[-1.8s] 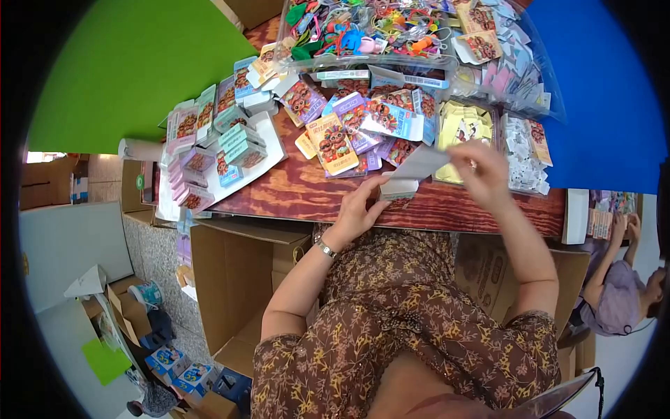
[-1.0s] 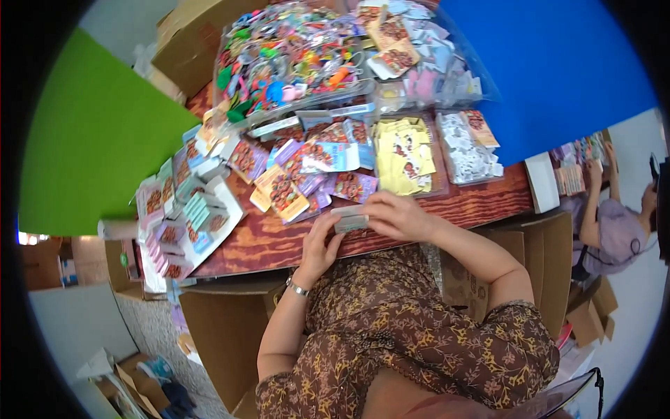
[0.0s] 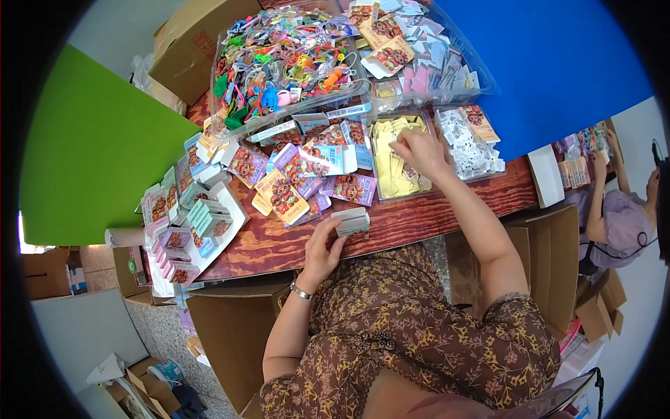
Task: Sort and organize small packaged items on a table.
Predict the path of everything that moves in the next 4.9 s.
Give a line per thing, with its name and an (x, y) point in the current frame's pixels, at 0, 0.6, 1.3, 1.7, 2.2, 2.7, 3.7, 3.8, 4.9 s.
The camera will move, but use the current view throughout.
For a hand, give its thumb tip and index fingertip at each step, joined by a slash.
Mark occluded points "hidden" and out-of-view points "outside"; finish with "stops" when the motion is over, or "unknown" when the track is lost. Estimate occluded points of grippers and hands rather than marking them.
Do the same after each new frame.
small yellow card: hidden hidden hidden (396, 195) (376, 221) (370, 187) hidden hidden hidden
left hand: (342, 237)/(339, 219) (344, 237)/(340, 219) (345, 232)/(342, 216) (393, 217)/(384, 194) (371, 221)/(370, 213) (367, 193)/(370, 185) (393, 167)/(386, 157) (390, 161)/(385, 154) (381, 156)/(379, 149)
right hand: (388, 152)/(399, 144) (402, 137)/(401, 133) (390, 154)/(393, 151) (406, 191)/(403, 183) (381, 168)/(388, 157) (399, 152)/(396, 145) (400, 143)/(397, 138) (401, 141)/(396, 136) (408, 159)/(407, 149)

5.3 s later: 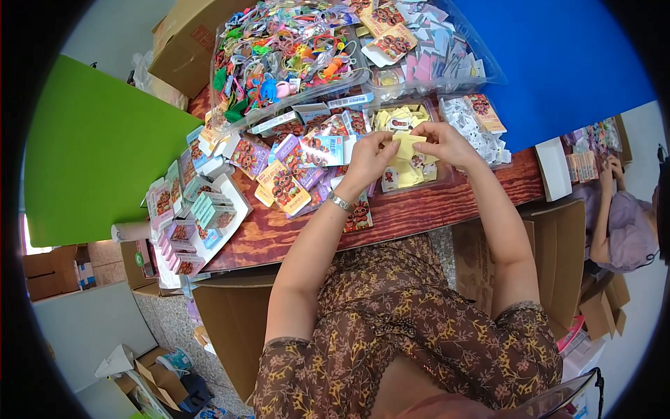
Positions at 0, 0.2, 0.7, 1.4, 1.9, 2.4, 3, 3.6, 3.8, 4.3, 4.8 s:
mint green printed box: (359, 215) (359, 215) (359, 215) (359, 215) (354, 194) (350, 204) (356, 201) (352, 207) (357, 207) stops
left hand: (398, 145)/(391, 136) (398, 144)/(392, 141) (396, 147)/(391, 142) (390, 147)/(396, 136) (367, 206)/(359, 189) (356, 221)/(332, 204) (347, 220)/(338, 203) (352, 221)/(343, 207) stops
right hand: (413, 147)/(409, 140) (410, 148)/(408, 141) (421, 141)/(417, 134) (401, 130)/(400, 118) (465, 129)/(461, 119) (469, 120)/(466, 118) (453, 123)/(450, 122) (362, 210)/(350, 208) (343, 166)/(332, 161) (260, 91)/(265, 74) (271, 62)/(272, 56)

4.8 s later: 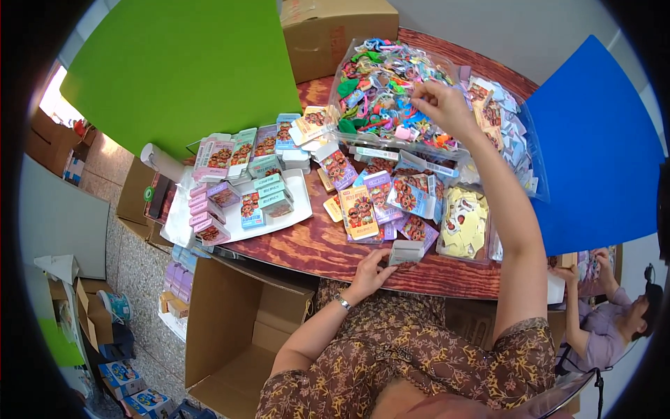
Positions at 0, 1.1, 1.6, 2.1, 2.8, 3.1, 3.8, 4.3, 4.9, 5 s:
bagged blue trinket: (410, 95) (407, 236) (410, 244) (409, 248) (407, 255) (406, 257) hidden hidden hidden hidden
right hand: (413, 104)/(415, 100) (421, 245)/(410, 237) (424, 250)/(416, 239) (416, 258)/(409, 252) (423, 261)/(420, 250) (418, 265)/(418, 253) (412, 260)/(408, 251) (413, 266)/(405, 255) stops

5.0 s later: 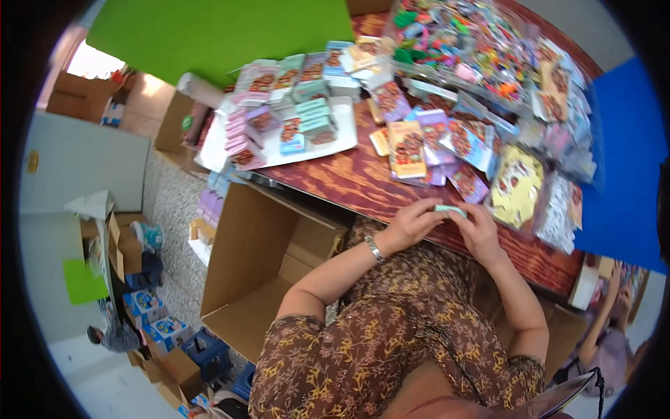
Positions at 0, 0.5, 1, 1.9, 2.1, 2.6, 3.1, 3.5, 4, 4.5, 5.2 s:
mint green printed box: (449, 211) (315, 136) (319, 135) (319, 149) stops
light blue printed box: (468, 146) (468, 146) (468, 146) (468, 146) (462, 139) (456, 188) (452, 195) (449, 207) (446, 207) (449, 205) (449, 211)
left hand: (439, 222)/(444, 212) (307, 145)/(304, 131) (310, 138)/(306, 123) (412, 158)/(416, 136) (412, 154)/(416, 132) (448, 220)/(441, 170) (449, 215)/(437, 180) (439, 229)/(445, 207) (443, 220)/(438, 199) (446, 219)/(440, 194) (441, 223)/(442, 196)
right hand: (458, 222)/(451, 210) (416, 219)/(407, 201) (422, 224)/(415, 206) (453, 209)/(448, 196) (466, 164)/(463, 139) (463, 212)/(451, 196) (455, 210)/(459, 194) (459, 221)/(455, 212) (489, 218)/(487, 209) (510, 199)/(515, 184) (553, 138)/(559, 119)

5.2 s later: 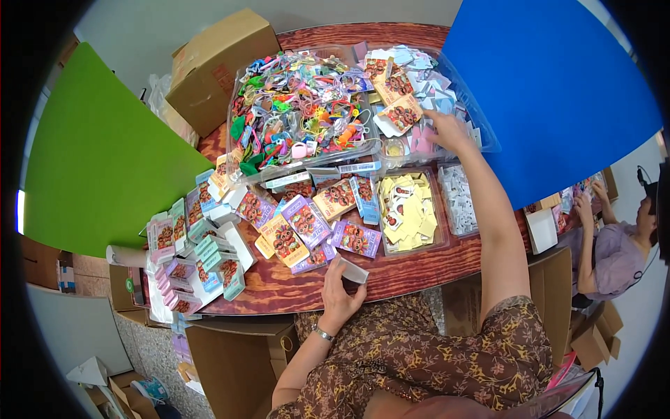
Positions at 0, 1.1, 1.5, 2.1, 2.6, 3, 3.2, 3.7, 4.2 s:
light blue printed box: (353, 275) (356, 266) stops
pink card: (423, 139) (422, 136) (415, 125) (358, 250) (361, 250) (364, 256) hidden hidden hidden
left hand: (360, 283)/(344, 264) (364, 278)/(345, 252) (365, 278)/(346, 252) (367, 271)/(340, 247) (370, 273)/(341, 250) (369, 276)/(349, 252) stops
right hand: (429, 138)/(426, 116) (426, 131)/(424, 129) (423, 116)/(413, 106) (375, 255)/(368, 242) (377, 256)/(375, 244) (376, 269)/(376, 263) (402, 228)/(402, 220) (410, 225)/(416, 212) (466, 205)/(468, 199)

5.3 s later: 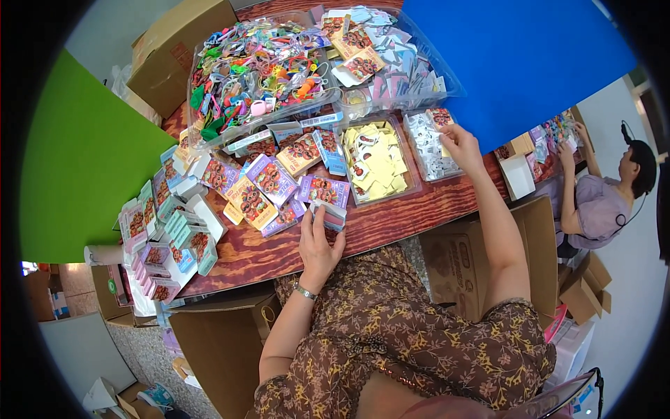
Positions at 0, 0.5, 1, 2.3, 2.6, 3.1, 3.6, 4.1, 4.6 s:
small white packet: (440, 134) (317, 205) (324, 197) hidden hidden hidden hidden hidden hidden
bagged green trinket: hidden hidden hidden hidden hidden (272, 74) (277, 129) (315, 211) (312, 211)
left hand: (340, 231)/(320, 207) (342, 228)/(316, 203) (339, 228)/(311, 199) (337, 233)/(311, 208) (337, 233)/(310, 209) (338, 231)/(311, 208) (333, 225)/(302, 208) (337, 229)/(304, 213) (338, 230)/(299, 214)
right hand: (440, 139)/(441, 134) (328, 213)/(326, 205) (335, 203)/(333, 195) (299, 63)/(301, 60) (308, 39)/(306, 36) (282, 79)/(273, 74) (285, 141)/(285, 130) (324, 218)/(315, 206) (330, 219)/(323, 216)

